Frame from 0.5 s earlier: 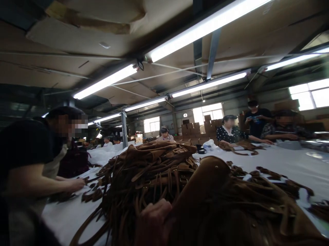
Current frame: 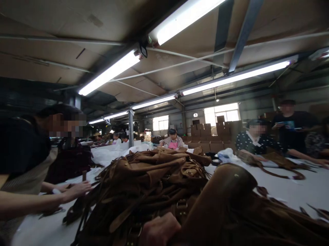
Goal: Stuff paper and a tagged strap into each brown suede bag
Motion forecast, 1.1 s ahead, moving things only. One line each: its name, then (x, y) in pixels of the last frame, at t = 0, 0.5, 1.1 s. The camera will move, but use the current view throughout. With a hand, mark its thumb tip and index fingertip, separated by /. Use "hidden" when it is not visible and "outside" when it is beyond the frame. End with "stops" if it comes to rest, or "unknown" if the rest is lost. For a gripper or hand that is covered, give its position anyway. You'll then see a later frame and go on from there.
brown suede bag: (226, 219) (171, 121) (162, 157)
left hand: (187, 240)/(179, 244) (151, 107)/(152, 109) (178, 157)/(178, 158)

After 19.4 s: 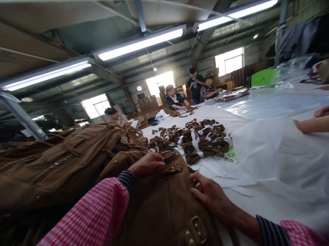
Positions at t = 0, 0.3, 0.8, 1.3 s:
brown suede bag: (167, 205) (170, 199) (173, 190) (173, 180)
left hand: (166, 165)/(166, 165) (183, 154)/(177, 156) (179, 153)/(177, 152) (180, 145)/(181, 140)
right hand: (194, 191)/(190, 184) (194, 195)/(188, 199) (192, 198)/(188, 202) (187, 196)/(188, 188)

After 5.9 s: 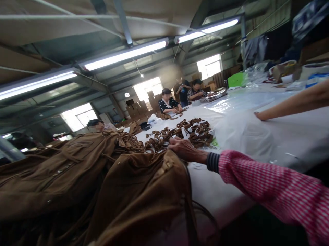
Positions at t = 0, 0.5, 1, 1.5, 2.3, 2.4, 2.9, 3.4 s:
brown suede bag: (152, 205) (155, 195) (158, 187) (171, 192) (174, 183) (175, 180) (176, 180) (177, 182)

